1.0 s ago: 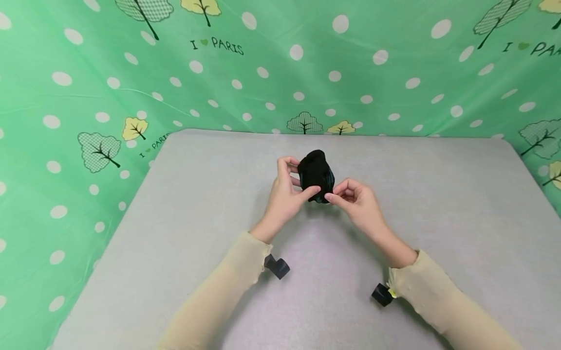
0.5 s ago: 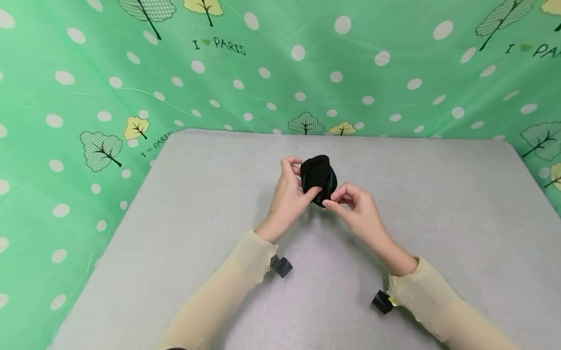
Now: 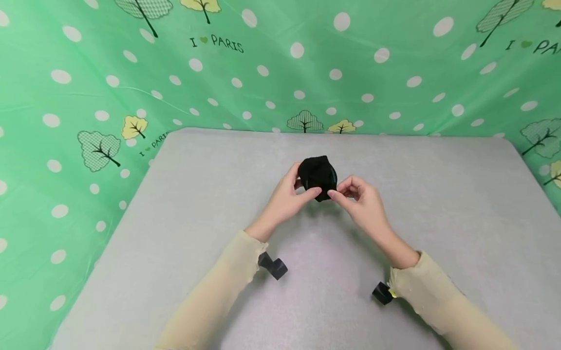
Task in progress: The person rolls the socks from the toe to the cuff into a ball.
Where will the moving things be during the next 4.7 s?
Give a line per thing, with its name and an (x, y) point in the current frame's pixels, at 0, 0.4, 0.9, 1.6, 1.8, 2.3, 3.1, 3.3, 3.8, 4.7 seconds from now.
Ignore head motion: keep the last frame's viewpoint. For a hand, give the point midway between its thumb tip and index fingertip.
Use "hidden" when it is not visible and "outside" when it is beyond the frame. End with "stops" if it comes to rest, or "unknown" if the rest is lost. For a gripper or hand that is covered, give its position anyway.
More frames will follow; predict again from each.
black sock bundle: (317, 177) (322, 181) (317, 184) (322, 191) (322, 192) (328, 188) (320, 186) stops
right hand: (331, 193) (337, 181) (337, 189) (336, 182) (338, 182) (346, 178) (336, 183) (329, 187) (333, 188) (334, 197)

